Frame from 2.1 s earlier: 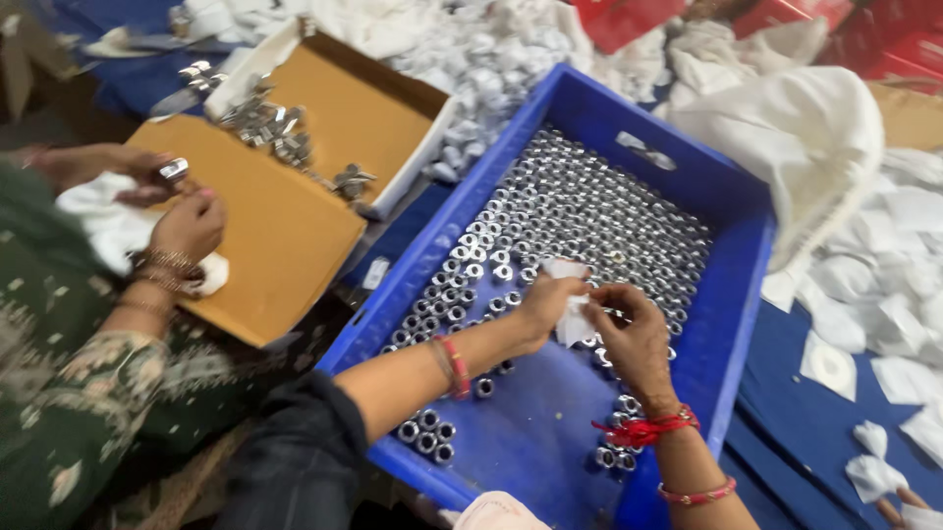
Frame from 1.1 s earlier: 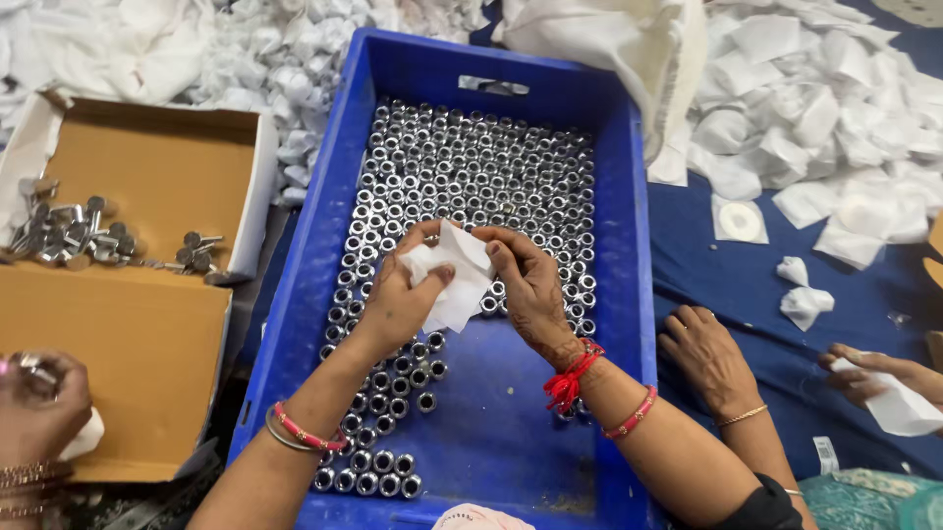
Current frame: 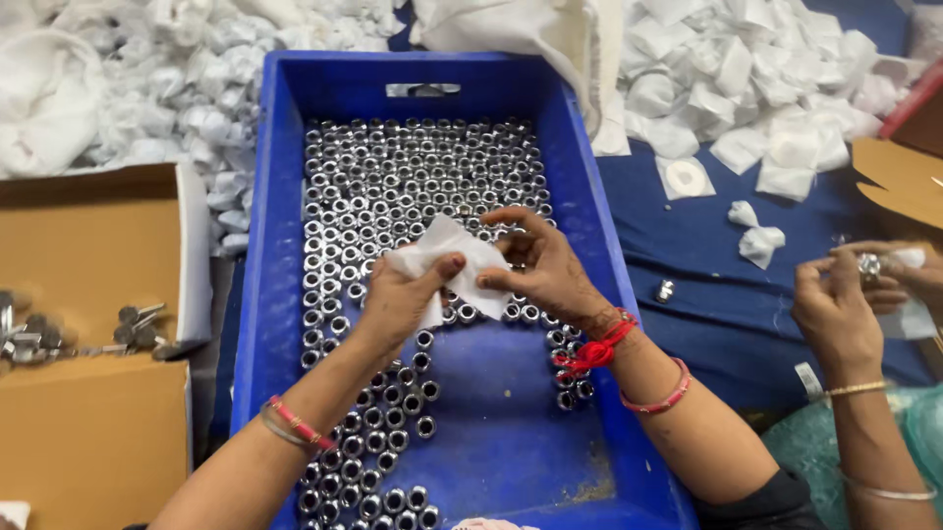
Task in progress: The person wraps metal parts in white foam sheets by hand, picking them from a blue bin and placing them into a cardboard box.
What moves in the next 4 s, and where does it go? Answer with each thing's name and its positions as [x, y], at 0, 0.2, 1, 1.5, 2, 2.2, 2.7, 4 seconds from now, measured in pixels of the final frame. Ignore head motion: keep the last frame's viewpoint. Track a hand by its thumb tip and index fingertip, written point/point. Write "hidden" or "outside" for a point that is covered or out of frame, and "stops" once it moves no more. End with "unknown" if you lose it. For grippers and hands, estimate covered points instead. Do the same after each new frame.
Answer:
bunch of white foam sheets: [408, 268] [409, 265] [347, 235] [350, 230] [361, 243] [366, 252] [401, 272] [449, 303]
white foam pouch: [464, 265] [461, 258] [397, 199] [394, 197] [412, 226] [415, 237] [440, 240] [493, 271]
chrome metal fitting: hidden hidden hidden [444, 308] [475, 275] [462, 269] [486, 262] hidden
left hand: [456, 261]/[458, 265] [459, 267]/[453, 261] [404, 222]/[385, 207] [389, 215]/[374, 202] [404, 224]/[398, 219] [406, 231]/[399, 220] [449, 262]/[433, 245] [498, 316]/[469, 274]
right hand: [484, 280]/[483, 225] [486, 250]/[483, 242] [458, 319]/[449, 307] [457, 325]/[445, 301] [467, 293]/[463, 265] [484, 279]/[469, 255] [495, 262]/[498, 248] [485, 265]/[491, 246]

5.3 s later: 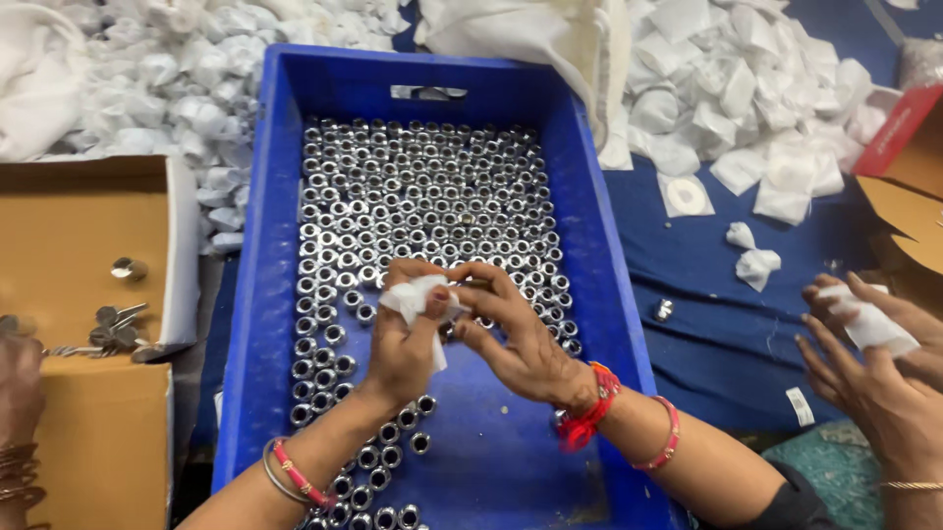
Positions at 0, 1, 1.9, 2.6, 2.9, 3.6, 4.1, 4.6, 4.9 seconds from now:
bunch of white foam sheets: [432, 339] hidden [395, 294] [401, 308] [431, 338] [370, 249] [380, 255] [358, 259] [360, 264]
white foam pouch: [420, 297] [471, 305] [370, 247] hidden hidden hidden hidden hidden hidden
white foam pouch: hidden hidden hidden [494, 241] [447, 257] [429, 255] [435, 261] [420, 267] [419, 271]
chrome metal fitting: hidden hidden hidden hidden hidden hidden [534, 397] [483, 308] [483, 306]
left hand: [441, 291]/[439, 280] [493, 305]/[482, 286] [400, 246]/[404, 238] [417, 281]/[429, 287] [452, 289]/[446, 277] [415, 240]/[416, 235] [430, 248]/[432, 241] [400, 241]/[403, 240] [406, 246]/[404, 245]
right hand: [462, 332]/[447, 297] [486, 297]/[486, 257] [387, 270]/[371, 217] [520, 223]/[524, 205] [472, 243]/[488, 227] [558, 383]/[545, 376] [525, 412]/[517, 390] [488, 309]/[465, 282] [484, 322]/[492, 288]

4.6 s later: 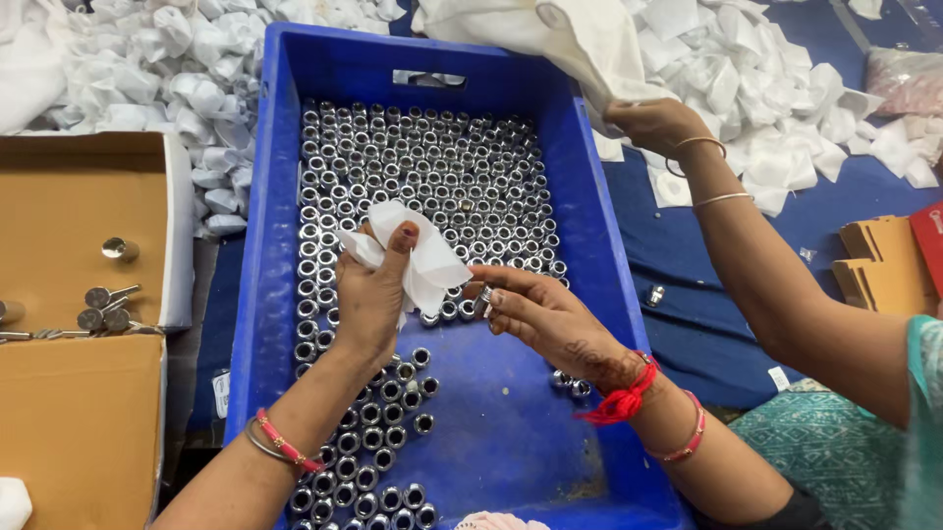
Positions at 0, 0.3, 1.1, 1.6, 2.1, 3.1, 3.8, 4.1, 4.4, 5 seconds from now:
bunch of white foam sheets: [359, 247] [361, 253] [374, 261] [452, 314] [486, 355] hidden [520, 337] [524, 335] [521, 326] [537, 332]
white foam pouch: [423, 258] [420, 262] [432, 263] [477, 274] [520, 300] [491, 285] [507, 268] [516, 258] [510, 248] [524, 256]
left hand: [404, 230]/[405, 230] [409, 236]/[405, 235] [417, 244]/[415, 244] [477, 283]/[473, 281] [519, 331]/[506, 303] [495, 301]/[500, 278] [512, 284]/[501, 255] [526, 290]/[517, 257] [516, 276]/[512, 248] [533, 281]/[527, 253]
right hand: [491, 301]/[466, 273] [486, 314]/[493, 281] [499, 299]/[502, 284] [500, 282]/[527, 271] [517, 293]/[527, 268] [528, 282]/[496, 267] [534, 306]/[525, 266] [556, 264]/[544, 249] stops

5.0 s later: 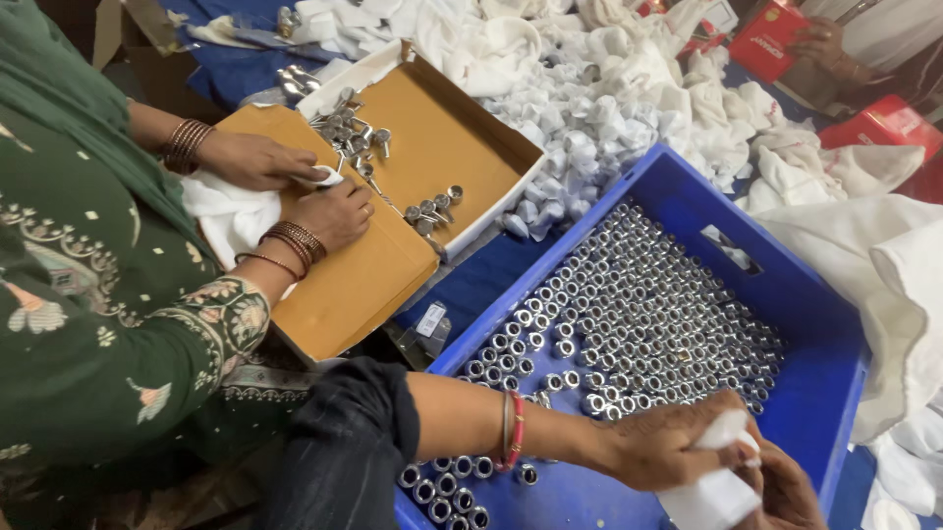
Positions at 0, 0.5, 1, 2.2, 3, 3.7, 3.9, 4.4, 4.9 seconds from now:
bunch of white foam sheets: [707, 501] [656, 493] [568, 411] [615, 308] [631, 332] [629, 320] [622, 306] [642, 308] [635, 284]
white foam pouch: [726, 434] [695, 435] [702, 375] hidden hidden hidden hidden hidden hidden
white foam pouch: hidden hidden hidden [719, 373] [676, 371] [678, 357] [680, 355] [689, 345] [684, 320]
left hand: [745, 455]/[746, 431] [706, 455]/[719, 416] [601, 395]/[612, 376] [646, 329]/[636, 337] [660, 390]/[630, 359] [673, 341]/[664, 338] [670, 334]/[654, 325] [686, 361]/[685, 340] [680, 311]/[670, 317]
right hand: [746, 471]/[746, 450] [709, 450]/[695, 428] [708, 382]/[695, 346] [760, 386]/[768, 390] [698, 385]/[709, 381] [674, 406]/[687, 405] [687, 397]/[704, 389] [714, 389]/[701, 368] [686, 525]/[686, 507]

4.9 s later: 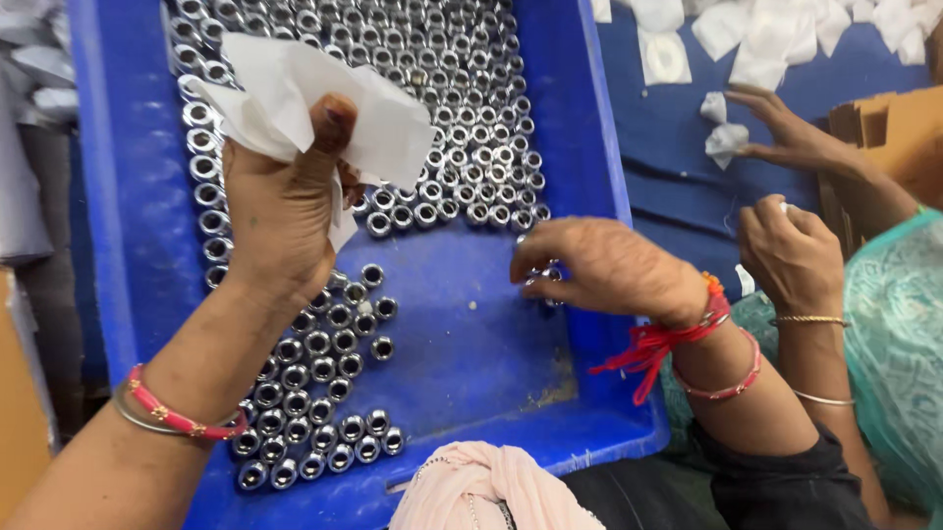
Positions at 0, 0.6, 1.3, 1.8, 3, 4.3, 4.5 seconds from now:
bunch of white foam sheets: [243, 121] [299, 125] [289, 153] [270, 145] [415, 281] [383, 220] [346, 206]
white foam pouch: [354, 110] [407, 129] [381, 153] [375, 144] [437, 218] [431, 199] [398, 188]
chrome metal fitting: hidden hidden [489, 257] [479, 176] hidden hidden hidden
left hand: [329, 112]/[341, 113] [381, 130]/[386, 130] [363, 141]/[368, 132] [348, 132]/[343, 119] [466, 249]/[426, 205] [425, 208]/[416, 179] [396, 197]/[387, 164]
right hand: [529, 286]/[520, 270] [531, 299]/[520, 290] [480, 277]/[471, 238] [464, 203]/[452, 145] [462, 213]/[464, 165] [460, 204]/[460, 183] [450, 237]/[432, 192]

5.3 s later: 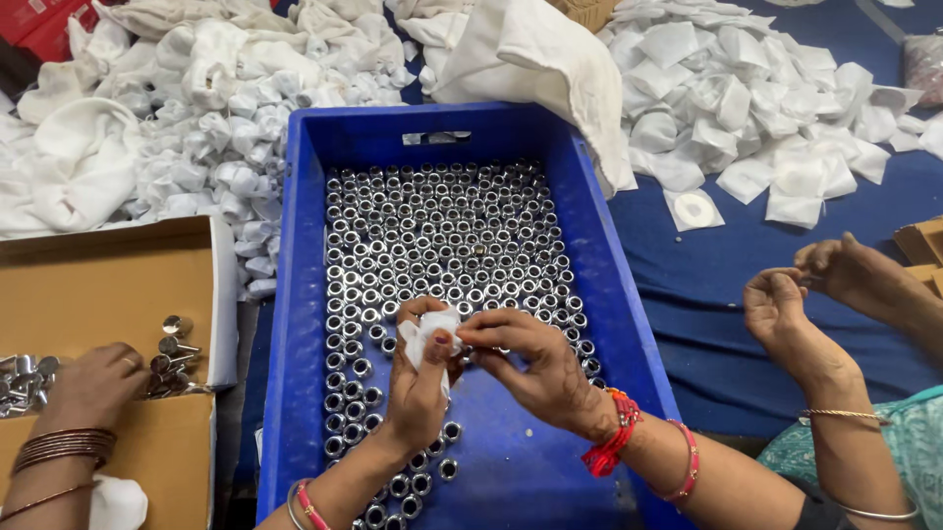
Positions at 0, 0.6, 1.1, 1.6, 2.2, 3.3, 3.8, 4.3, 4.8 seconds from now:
bunch of white foam sheets: [414, 344] [415, 334] [416, 326] [461, 386] [453, 328] [393, 311] [351, 297] [406, 318] [368, 290]
white foam pouch: [439, 328] [461, 349] [491, 315] hidden hidden hidden hidden hidden hidden
white foam pouch: hidden hidden hidden hidden hidden [453, 312] [506, 332] [455, 320] [418, 278]
left hand: [441, 334]/[447, 312] [476, 349]/[480, 336] [451, 321]/[435, 292] [465, 412]/[447, 388] [475, 354]/[450, 291] [427, 305]/[432, 304] [384, 280]/[368, 264] [459, 320]/[438, 328] [411, 281]/[397, 272]
right hand: [484, 358]/[470, 337] [482, 353]/[469, 313] [496, 315]/[475, 301] [441, 254]/[432, 274] [456, 351]/[453, 313] [477, 321]/[470, 282] [524, 279]/[505, 270] [473, 348]/[480, 240] [535, 370]/[525, 350]

